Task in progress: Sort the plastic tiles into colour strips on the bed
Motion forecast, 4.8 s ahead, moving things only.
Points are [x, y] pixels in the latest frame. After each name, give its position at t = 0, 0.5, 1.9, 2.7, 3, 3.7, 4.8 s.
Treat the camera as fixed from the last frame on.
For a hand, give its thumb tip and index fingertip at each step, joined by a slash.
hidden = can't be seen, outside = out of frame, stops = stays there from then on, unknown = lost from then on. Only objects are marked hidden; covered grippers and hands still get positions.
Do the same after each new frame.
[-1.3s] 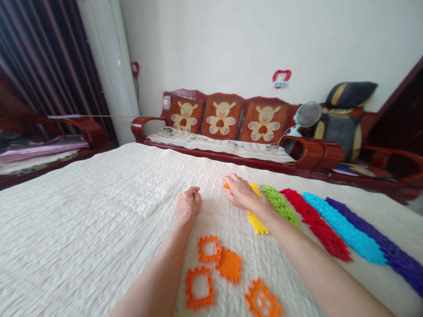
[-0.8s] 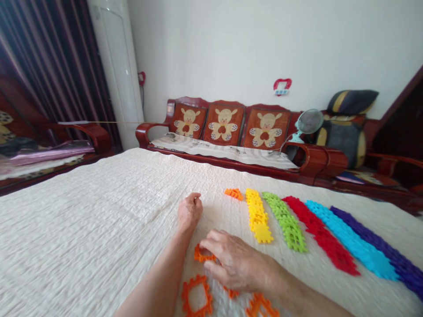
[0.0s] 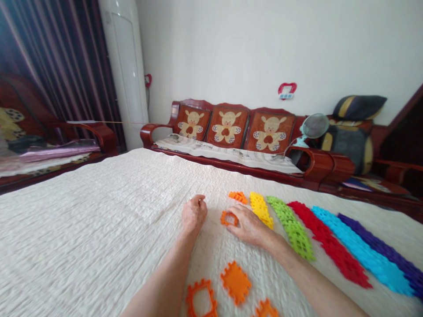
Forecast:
orange tile with round hole: [229, 219] [235, 199] hidden hidden hidden hidden hidden
solid orange tile: [236, 282] [236, 282] [237, 204] stops
orange tile with arched opening: [202, 300] [202, 300] [202, 300] [202, 300] [202, 300] [209, 268] [224, 240]
right hand: [230, 223]/[227, 213] [235, 203]/[234, 194] [242, 210]/[237, 199] [240, 199]/[238, 192] [230, 245]/[221, 236] [223, 264]/[210, 262] [228, 250]/[223, 240]

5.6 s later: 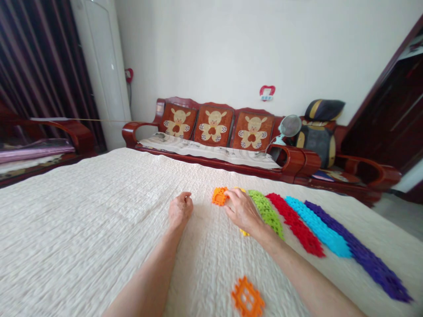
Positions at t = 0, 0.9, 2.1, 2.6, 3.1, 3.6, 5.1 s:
orange four-pane window tile: [248, 299] [219, 245] [218, 203] [218, 199] stops
orange square frame tile: hidden outside outside outside outside outside [245, 310]
left hand: [187, 197]/[190, 194] [188, 199]/[191, 196] [188, 198]/[192, 196] [188, 199]/[192, 195] [164, 241]/[173, 238] [134, 273]/[146, 265] [134, 270]/[145, 264]
right hand: [227, 205]/[224, 193] [223, 267]/[213, 236] [218, 209]/[217, 196] [229, 234]/[221, 221] outside/[230, 292] outside outside

